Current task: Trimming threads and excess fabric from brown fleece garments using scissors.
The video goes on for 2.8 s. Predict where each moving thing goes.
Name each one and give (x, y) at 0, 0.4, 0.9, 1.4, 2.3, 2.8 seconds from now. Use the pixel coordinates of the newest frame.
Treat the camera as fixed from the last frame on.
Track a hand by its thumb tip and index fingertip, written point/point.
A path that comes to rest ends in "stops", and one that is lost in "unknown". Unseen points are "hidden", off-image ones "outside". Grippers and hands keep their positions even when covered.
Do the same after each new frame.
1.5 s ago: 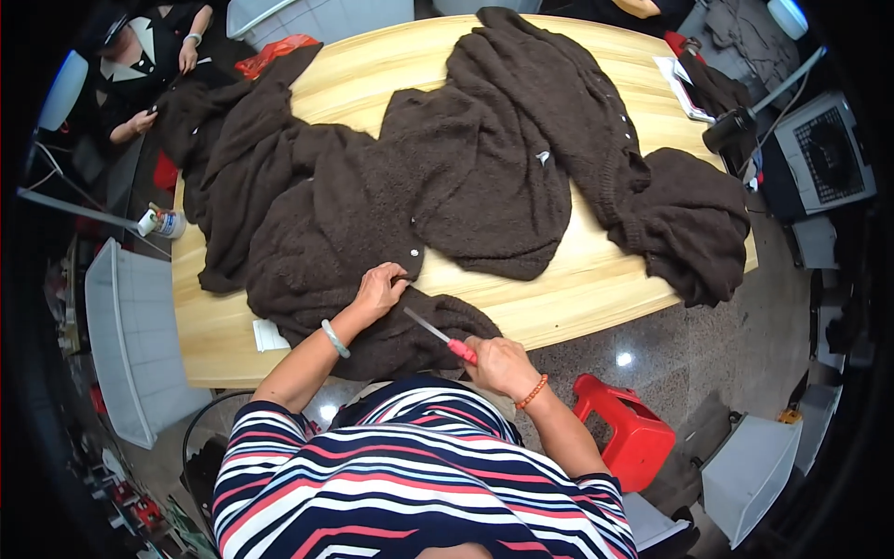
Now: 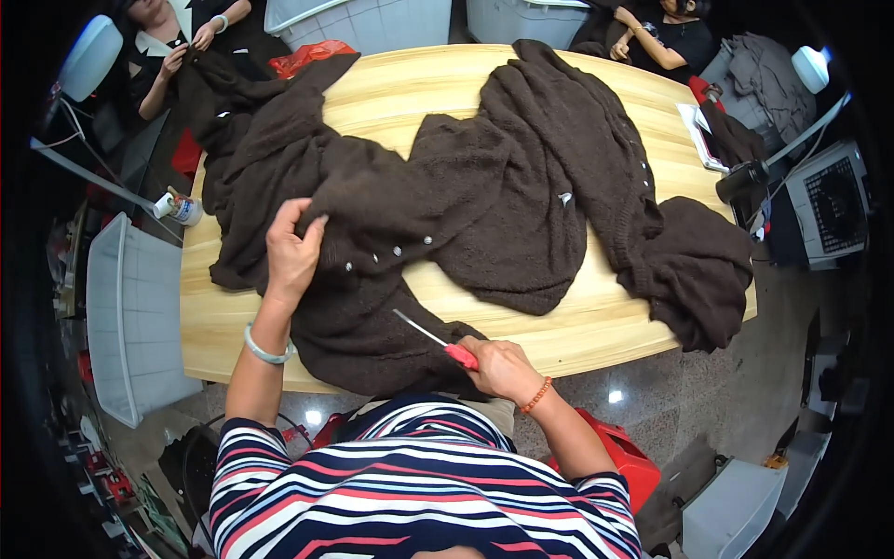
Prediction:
red-handled scissors: (447, 347) (557, 327) (658, 301) (718, 282) (674, 281) (735, 287)
brown fleece garment: (377, 217) (585, 261) (778, 261) (718, 250) (737, 237) (737, 237)
brown fleece garment: (556, 168) (556, 168) (556, 168) (556, 168) (547, 158) (508, 190)
left hand: (322, 216)/(315, 205) (578, 331)/(605, 295) (764, 364)/(782, 348) (645, 282)/(650, 262) (566, 227)/(571, 222) (476, 288)/(483, 279)
right hand: (470, 363)/(469, 350) (476, 307)/(470, 287) (790, 305)/(808, 284) (718, 248)/(715, 250) (674, 300)/(678, 289) (727, 306)/(739, 287)

